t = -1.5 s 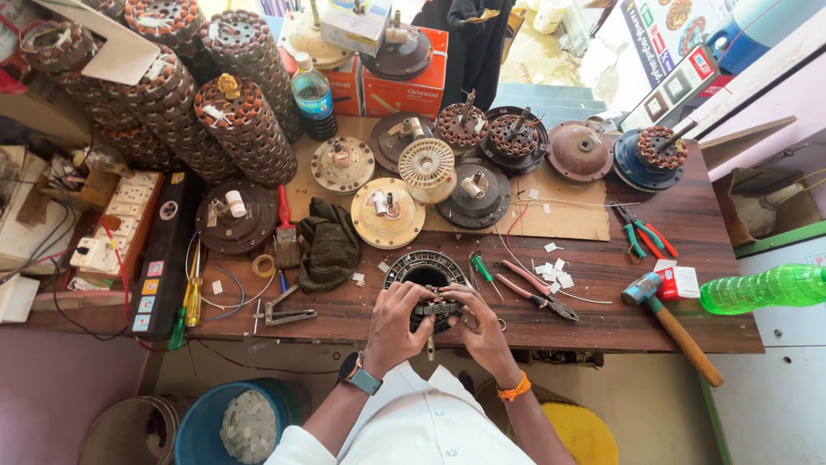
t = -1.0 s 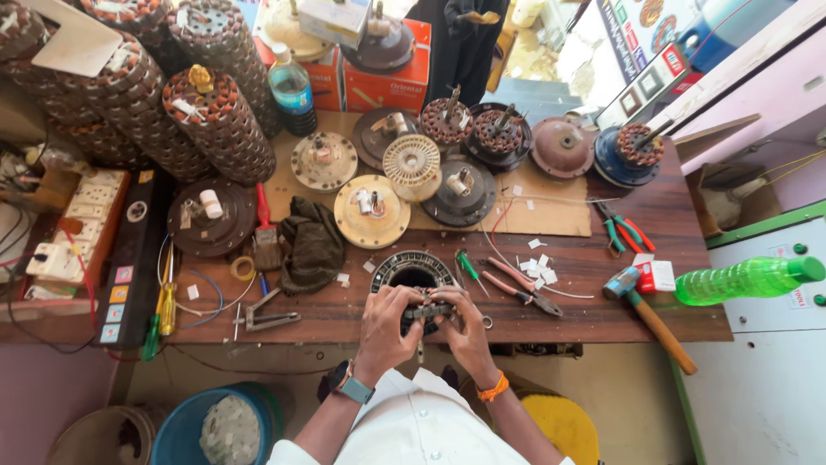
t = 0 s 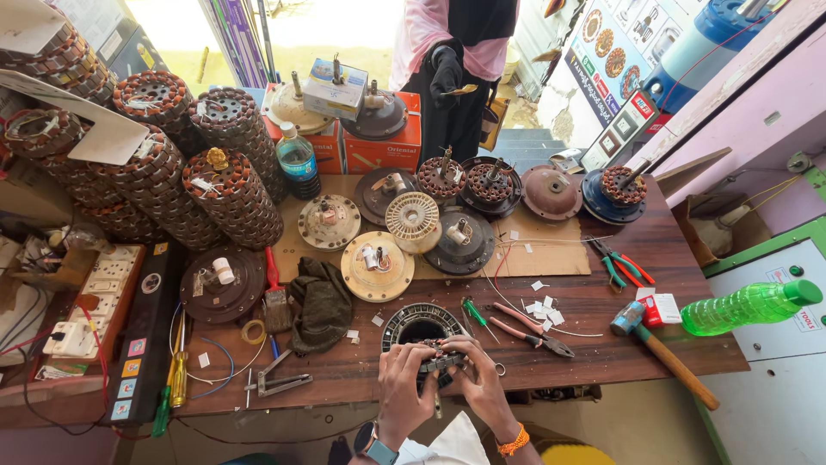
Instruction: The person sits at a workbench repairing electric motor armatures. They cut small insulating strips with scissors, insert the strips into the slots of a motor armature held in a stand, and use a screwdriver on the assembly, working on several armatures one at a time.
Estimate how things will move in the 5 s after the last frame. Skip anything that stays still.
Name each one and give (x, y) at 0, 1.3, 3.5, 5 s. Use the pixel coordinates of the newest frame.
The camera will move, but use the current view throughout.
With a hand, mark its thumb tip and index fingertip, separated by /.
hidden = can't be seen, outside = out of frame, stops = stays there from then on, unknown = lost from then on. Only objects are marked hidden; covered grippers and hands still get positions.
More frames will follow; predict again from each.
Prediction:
copper-wound motor armature with shaft: (441, 363) (453, 359) (422, 368) (422, 368)
folded banknote: (463, 89) (463, 89) hidden outside
left hand: (432, 374)/(432, 354) (456, 382)/(453, 355) outside outside
right hand: (447, 369)/(442, 348) (504, 370)/(500, 344) unknown

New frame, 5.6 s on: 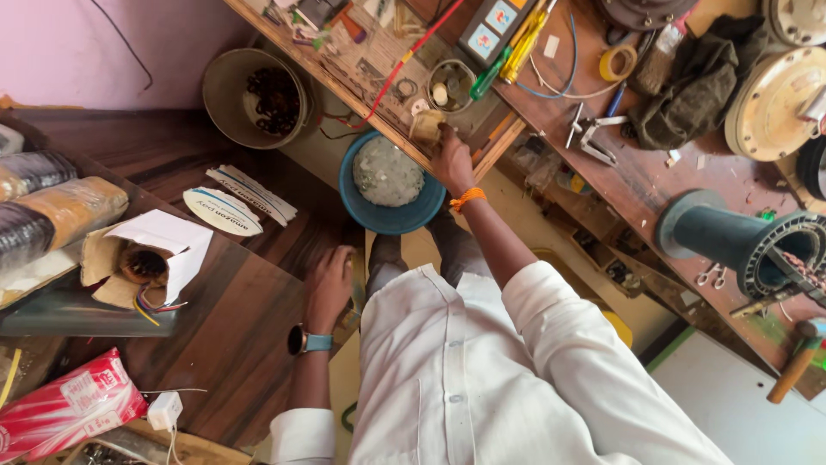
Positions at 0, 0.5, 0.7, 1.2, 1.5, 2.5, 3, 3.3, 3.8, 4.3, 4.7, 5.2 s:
right hand: (430, 123)/(430, 95) (441, 119)/(435, 97) (459, 81)/(461, 76) (433, 75)/(440, 66) (448, 68)/(452, 62) (457, 43)/(440, 47) (433, 87)/(428, 73) (426, 85)/(426, 69) (432, 100)/(429, 91) (414, 99)/(428, 85) (423, 90)/(442, 74) (444, 122)/(425, 131)

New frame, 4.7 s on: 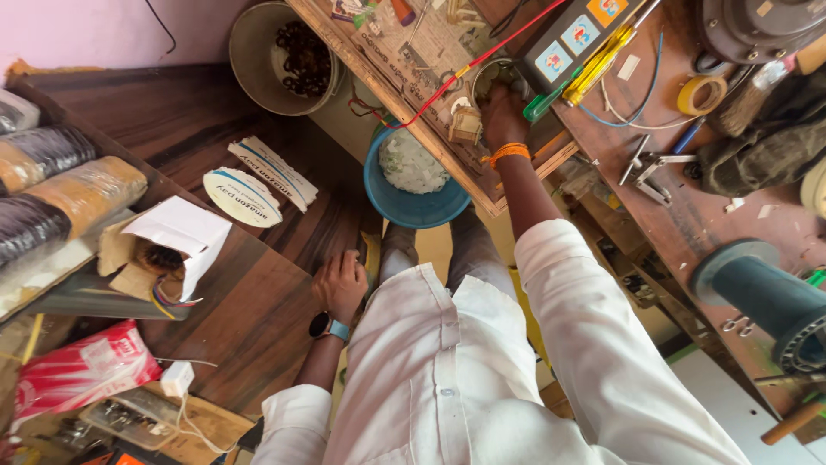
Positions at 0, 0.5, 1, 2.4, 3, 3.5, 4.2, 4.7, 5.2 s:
wooden drawer: (426, 67) (426, 67) (426, 67) (426, 67) (509, 7) (513, 25) (768, 243) stops
left hand: (356, 250)/(358, 242) (355, 247)/(357, 240) (355, 235)/(355, 224) (464, 133)/(464, 127) (430, 118)/(435, 103) (453, 49)/(440, 26) (547, 224)/(552, 217) (755, 334)/(794, 329) (774, 339)/(814, 331)
right hand: (472, 83)/(495, 67) (490, 130)/(467, 134) (551, 284)/(553, 283) outside outside unknown

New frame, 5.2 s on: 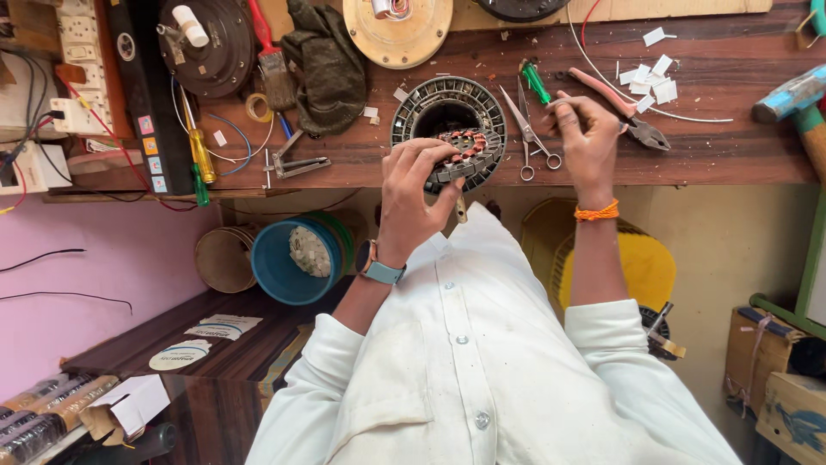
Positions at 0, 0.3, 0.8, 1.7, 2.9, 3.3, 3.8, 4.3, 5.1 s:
copper-wound motor armature with shaft: (462, 154) (460, 155) (454, 164) (459, 161) (471, 162) (464, 160) (463, 156) (457, 129) (460, 131)
green-handled screwdriver: (537, 85) (537, 85) (537, 85) (537, 85) (537, 85) (537, 85) (537, 85) (535, 77) (530, 182)
left hand: (459, 181)/(455, 150) (458, 181)/(457, 158) (452, 181)/(448, 149) (467, 174)/(453, 147) (457, 190)/(475, 161) (461, 183)/(455, 162) (457, 176)/(455, 152) (446, 152)/(462, 109) (463, 156)/(466, 112)
right hand: (562, 106)/(551, 109) (553, 135)/(542, 138) (471, 177)/(462, 140) (472, 177)/(472, 143) (579, 171)/(566, 174) (583, 146)/(571, 151) (581, 143)/(570, 148) (551, 79)/(558, 68) (522, 179)/(550, 158)

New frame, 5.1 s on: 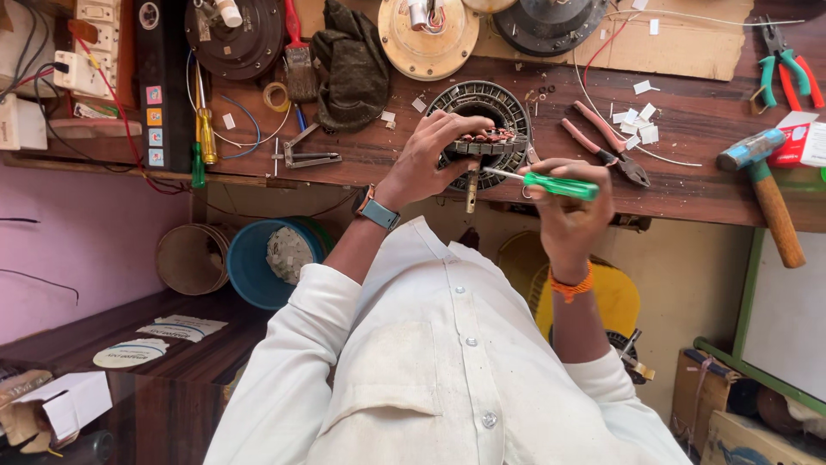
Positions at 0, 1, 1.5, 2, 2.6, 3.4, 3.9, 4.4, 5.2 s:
green-handled screwdriver: (552, 185) (542, 203) (558, 189) (510, 208) (555, 152) (524, 74) stops
small white insulating strip: (387, 116) (387, 116) (387, 116) (387, 116) (387, 116) (387, 116) (387, 116) (377, 141) (365, 172)
left hand: (477, 166)/(489, 124) (488, 169)/(498, 140) (471, 170)/(493, 142) (468, 166)/(500, 141) (476, 171)/(485, 141) (459, 178)/(483, 143) (386, 146)/(381, 123) (379, 151)/(385, 116) (365, 174)/(366, 163)
right hand: (537, 186)/(563, 171) (526, 190)/(537, 186) (529, 183)/(539, 175) (486, 193)/(506, 188) (558, 143)/(556, 145) (478, 175)/(487, 148) (548, 186)/(556, 176) (566, 205)/(564, 203) (521, 188)/(535, 165)

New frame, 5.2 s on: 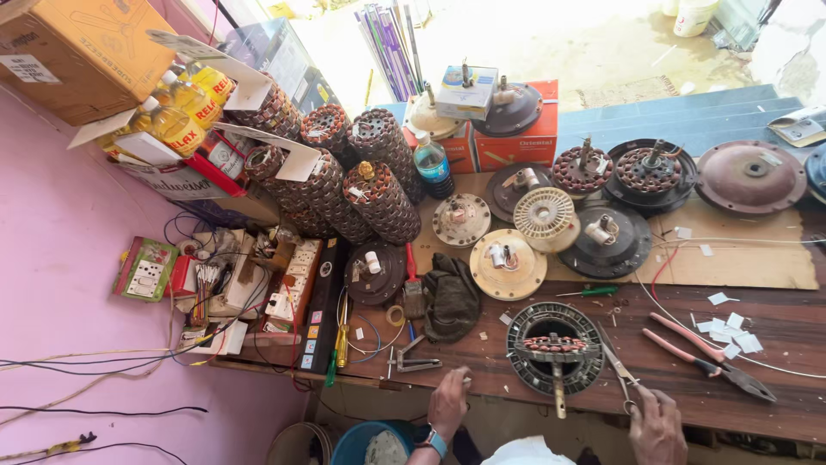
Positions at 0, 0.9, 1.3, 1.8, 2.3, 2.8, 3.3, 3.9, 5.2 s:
steel scissors: (621, 371) (634, 390) (658, 398) (690, 421) (638, 451) outside outside (736, 457) (629, 446)
small white insulating strip: (467, 381) (431, 340) (452, 334) (574, 372) (598, 393) (592, 399) (594, 395) hidden (580, 400)
left hand: (467, 384)/(468, 373) (432, 341)/(431, 333) (451, 342)/(451, 332) (565, 368)/(566, 363) (593, 384)/(593, 383) (587, 390)/(587, 392) (589, 388)/(596, 385) (626, 457)/(626, 445) (576, 390)/(577, 389)
right hand: (630, 402)/(638, 378) (645, 422)/(652, 386) (654, 423)/(656, 406) outside/(654, 440) outside outside outside outside/(642, 436) outside

